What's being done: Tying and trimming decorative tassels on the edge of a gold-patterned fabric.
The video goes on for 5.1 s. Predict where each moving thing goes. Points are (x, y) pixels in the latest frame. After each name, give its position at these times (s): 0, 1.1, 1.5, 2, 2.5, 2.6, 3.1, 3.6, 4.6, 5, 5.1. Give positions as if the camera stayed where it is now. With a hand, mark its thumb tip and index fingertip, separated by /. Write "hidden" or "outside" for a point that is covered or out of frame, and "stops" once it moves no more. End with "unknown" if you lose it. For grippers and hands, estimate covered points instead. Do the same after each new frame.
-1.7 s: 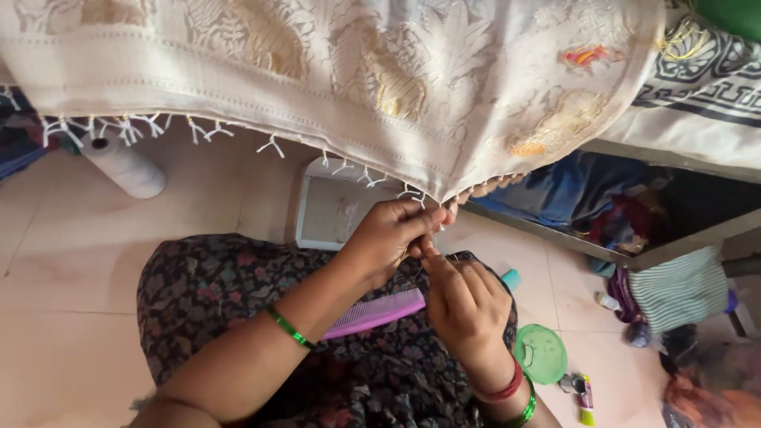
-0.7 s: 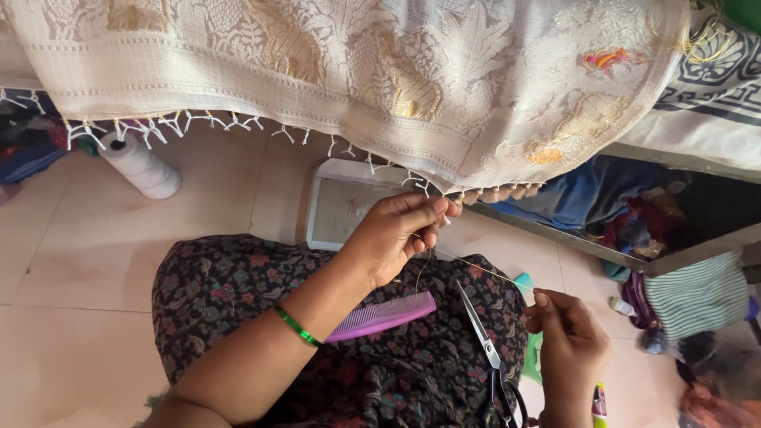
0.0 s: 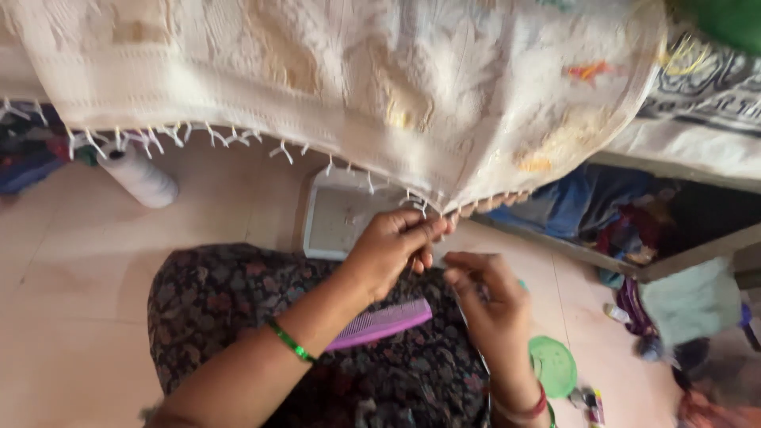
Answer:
thin gold thread: (438, 253) (425, 223) hidden hidden hidden hidden hidden hidden (429, 234) (429, 214) (430, 212)
beige thread tassel: (423, 252) (405, 261) (405, 259) (404, 256) (408, 249) (409, 248) (413, 242) hidden hidden hidden hidden
left hand: (439, 223)/(448, 230) (429, 236)/(435, 243) (416, 222)/(420, 213) (422, 224)/(428, 224) (427, 228)/(426, 218) (427, 225)/(425, 216) (426, 221)/(434, 217) (427, 222)/(424, 213) (422, 224)/(427, 218) (418, 223)/(418, 215) (418, 224)/(415, 220)
right hand: (448, 277)/(456, 257) (421, 213)/(415, 208) (421, 185)/(426, 183) (439, 237)/(440, 214) (434, 215)/(421, 211) (431, 195)/(421, 191) (443, 227)/(441, 202) (442, 213)/(430, 214) (450, 261)/(438, 253) (448, 239)/(432, 234) (429, 214)/(415, 210)

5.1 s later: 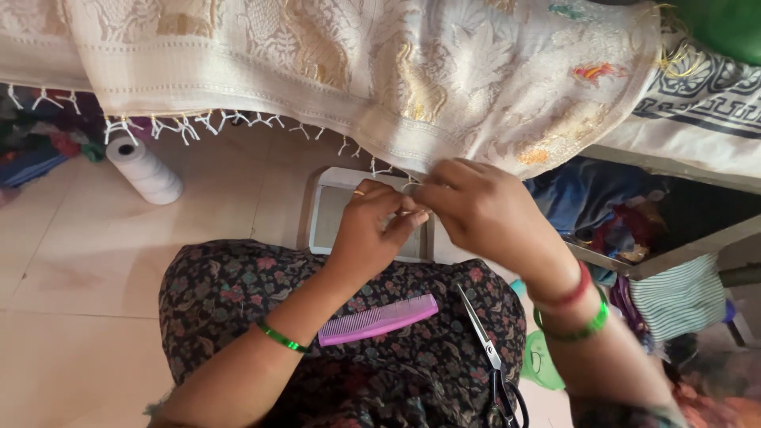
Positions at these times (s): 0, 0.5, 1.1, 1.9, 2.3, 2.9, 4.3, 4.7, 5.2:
thin gold thread: (435, 205) (438, 197) (432, 214) (423, 211) (438, 216) (437, 210) (460, 208) (434, 222) (436, 211)
beige thread tassel: hidden (444, 209) (448, 235) (444, 236) (446, 231) (450, 223) hidden (431, 250) (440, 225)
left hand: (423, 217)/(420, 213) (422, 216)/(423, 212) (430, 231)/(417, 221) (420, 215)/(413, 216) (437, 225)/(432, 221) (429, 219)/(429, 220) (431, 230)/(429, 229) (428, 230)/(430, 232) (431, 248)/(433, 242)
right hand: (436, 206)/(423, 201) (454, 198)/(449, 182) (437, 216)/(434, 217) (431, 216)/(431, 216) (445, 220)/(446, 211) (454, 211)/(455, 171) (501, 208)/(517, 193) (445, 233)/(440, 219) (460, 205)/(450, 197)

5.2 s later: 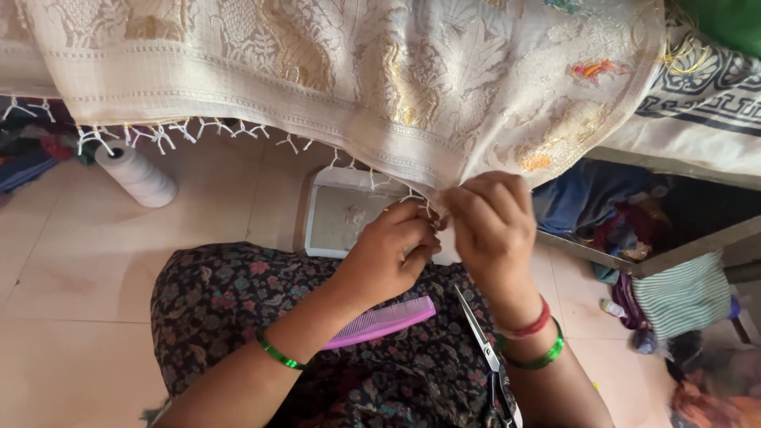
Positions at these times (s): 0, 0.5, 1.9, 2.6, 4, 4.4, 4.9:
thin gold thread: (433, 212) (451, 214) (423, 223) (432, 226) (423, 227) (434, 237) (430, 220)
beige thread tassel: (438, 226) (425, 237) (423, 249) (417, 245) (417, 236) (429, 235) (414, 238)
left hand: (429, 250)/(431, 244) (434, 251)/(432, 244) (409, 220)/(407, 220) (424, 227)/(420, 217) (413, 218)/(405, 221) (427, 233)/(425, 235) (417, 222)/(418, 222)
right hand: (458, 205)/(447, 197) (492, 193)/(500, 187) (442, 236)/(442, 228) (441, 239)/(443, 231) (445, 237)/(435, 226) (446, 250)/(442, 239) (440, 215)/(441, 189)

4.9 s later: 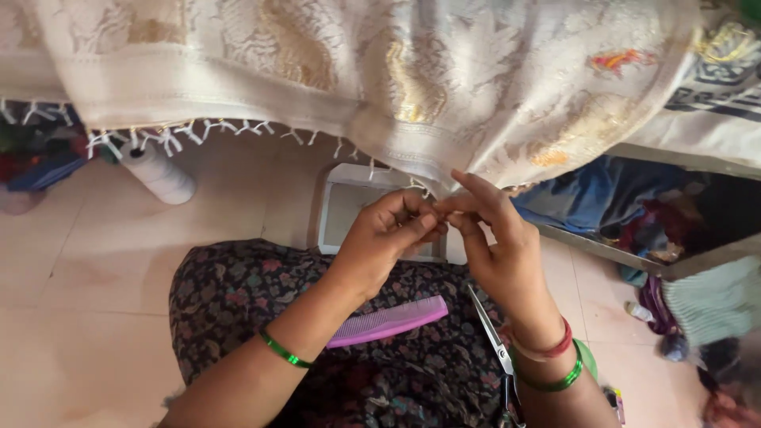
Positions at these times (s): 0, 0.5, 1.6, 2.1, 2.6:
thin gold thread: (445, 218) (433, 211) (450, 223) (446, 233) (443, 235)
beige thread tassel: (428, 235) hidden (434, 236) (433, 239) (426, 254)
left hand: (431, 220)/(433, 220) (431, 220)/(425, 216) (442, 234)/(437, 229) (433, 235)/(431, 232) (437, 238)/(431, 235)
right hand: (455, 213)/(456, 186) (449, 222)/(440, 208) (470, 236)/(477, 218) (456, 235)/(458, 227) (450, 243)/(454, 230)

